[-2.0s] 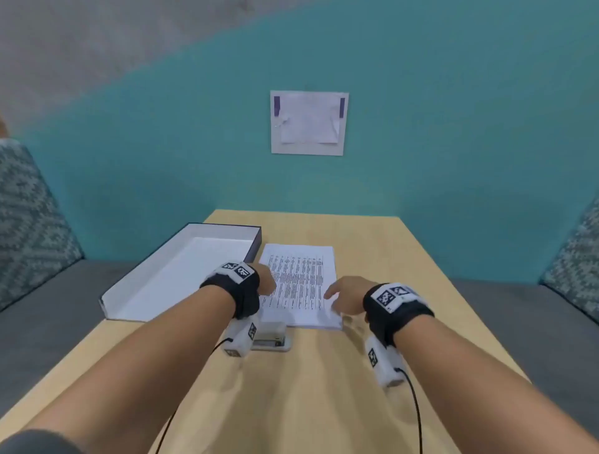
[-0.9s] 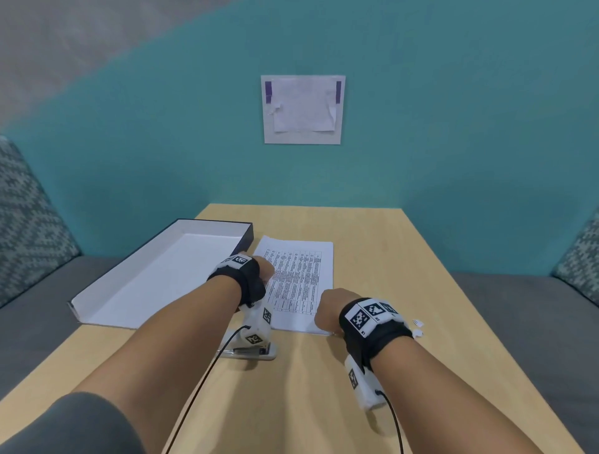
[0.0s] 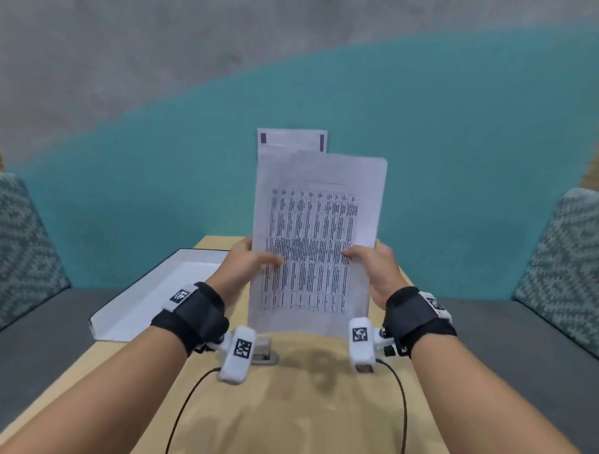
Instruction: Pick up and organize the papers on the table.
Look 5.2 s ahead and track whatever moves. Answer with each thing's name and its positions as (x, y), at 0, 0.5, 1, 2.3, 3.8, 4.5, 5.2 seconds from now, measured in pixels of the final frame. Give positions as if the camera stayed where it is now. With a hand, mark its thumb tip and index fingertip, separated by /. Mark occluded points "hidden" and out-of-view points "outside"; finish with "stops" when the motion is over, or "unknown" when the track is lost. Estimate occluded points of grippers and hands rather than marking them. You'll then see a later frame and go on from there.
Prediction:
stack of printed papers: (314, 245) (314, 315) (318, 311) (312, 252) (312, 233) (312, 245) (311, 255)
left hand: (283, 262)/(282, 247) (274, 286)/(269, 267) (275, 320)/(271, 283) (269, 252)/(267, 240) (281, 223)/(274, 203) (285, 249)/(277, 230) (283, 265)/(280, 247)
right hand: (344, 253)/(345, 244) (358, 308)/(355, 290) (364, 315)/(357, 301) (360, 260)/(359, 254) (342, 222)/(340, 216) (340, 249)/(340, 235) (340, 265)/(340, 251)

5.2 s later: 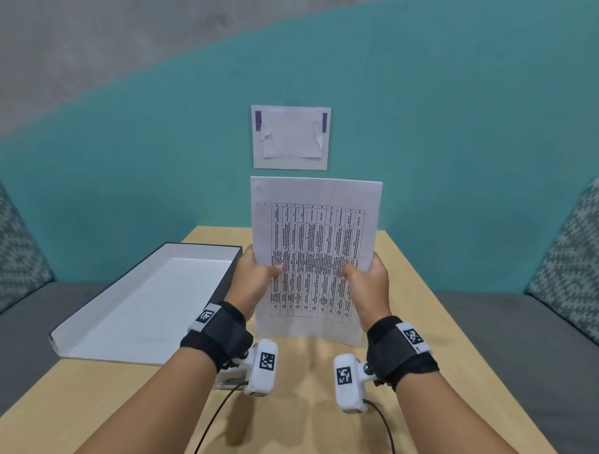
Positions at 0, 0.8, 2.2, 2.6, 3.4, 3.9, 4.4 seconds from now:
stack of printed papers: (313, 260) (314, 263) (296, 258) (294, 234) (307, 228) (300, 260) (295, 258)
left hand: (279, 270)/(275, 248) (275, 267)/(271, 241) (260, 271)/(256, 249) (259, 253)/(257, 236) (259, 273)/(264, 259) (260, 299)/(263, 277) (253, 258)/(245, 235)
right hand: (347, 271)/(347, 254) (347, 271)/(350, 251) (333, 277)/(333, 265) (337, 257)/(336, 251) (342, 243)/(343, 225) (334, 274)/(338, 263) (335, 258)/(342, 245)

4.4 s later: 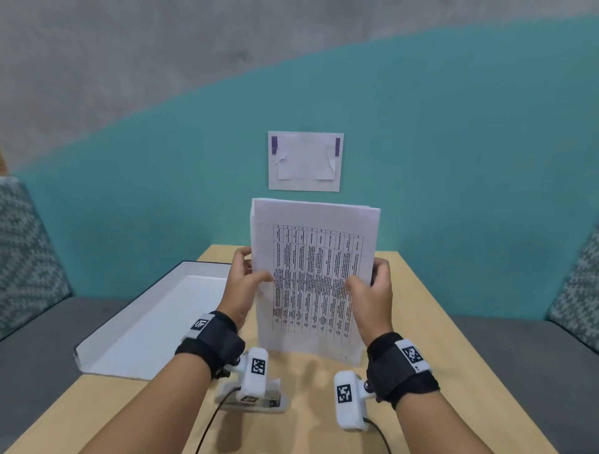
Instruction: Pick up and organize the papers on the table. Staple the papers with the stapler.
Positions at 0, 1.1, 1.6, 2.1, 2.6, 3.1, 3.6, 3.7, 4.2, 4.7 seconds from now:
stack of printed papers: (313, 279) (308, 261) (274, 247) (194, 260) (220, 311) (267, 332) (276, 331) (276, 327) (281, 329) (282, 328)
grey stapler: (255, 398) (255, 398) (255, 398) (245, 401) (360, 283) (381, 243) (370, 246) (381, 243) (401, 259) (406, 260)
left hand: (272, 278)/(264, 256) (271, 260)/(270, 250) (233, 241)/(233, 230) (159, 240)/(160, 226) (189, 275)/(195, 268) (242, 284)/(252, 282) (251, 284)/(265, 283) (251, 282)/(262, 281) (258, 283)/(265, 278) (263, 282)/(271, 276)
right hand: (352, 280)/(358, 267) (349, 255)/(351, 242) (309, 247)/(318, 232) (235, 392)/(254, 383) (361, 261)/(357, 269) (391, 218)/(389, 226) (376, 223)/(374, 228) (382, 228)/(380, 236) (401, 231)/(394, 241) (404, 235)/(402, 251)

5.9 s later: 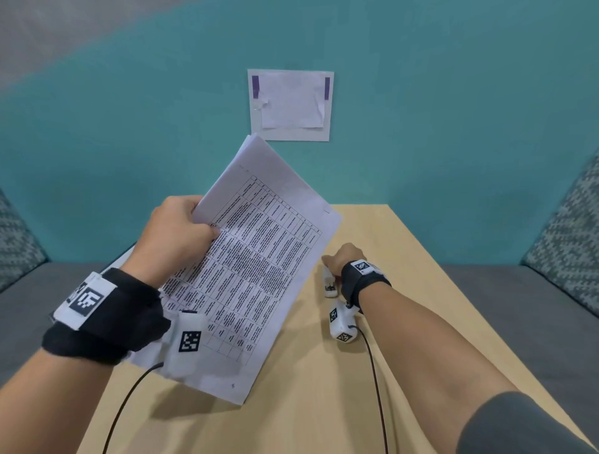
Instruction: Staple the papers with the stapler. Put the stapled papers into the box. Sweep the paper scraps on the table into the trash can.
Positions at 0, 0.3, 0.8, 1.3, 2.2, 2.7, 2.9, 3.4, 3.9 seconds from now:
stack of printed papers: (248, 267) (253, 250) (256, 267) (231, 228) (161, 272) (164, 275) stops
left hand: (215, 228)/(224, 213) (216, 224)/(224, 212) (203, 275)/(199, 245) (168, 284)/(174, 270) (102, 270)/(105, 275) (110, 278)/(112, 284) (112, 277)/(113, 285) (201, 340)/(215, 340) unknown
right hand: (325, 260)/(334, 269) (356, 196)/(314, 218) (311, 269)/(313, 250) (283, 285)/(278, 258) (188, 285)/(187, 276) (183, 287)/(189, 276) (176, 274)/(194, 265) (247, 403)/(233, 398) unknown

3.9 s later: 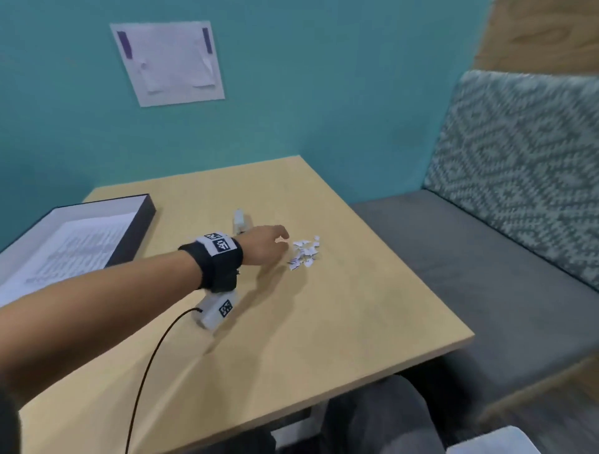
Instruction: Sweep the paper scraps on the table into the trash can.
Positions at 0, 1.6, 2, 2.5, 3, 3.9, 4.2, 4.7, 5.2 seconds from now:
pile of white paper scraps: (304, 253) hidden (400, 279) (403, 276) hidden hidden hidden hidden hidden
white plastic trash can: (494, 443) (494, 443) (522, 453) outside outside outside outside outside outside

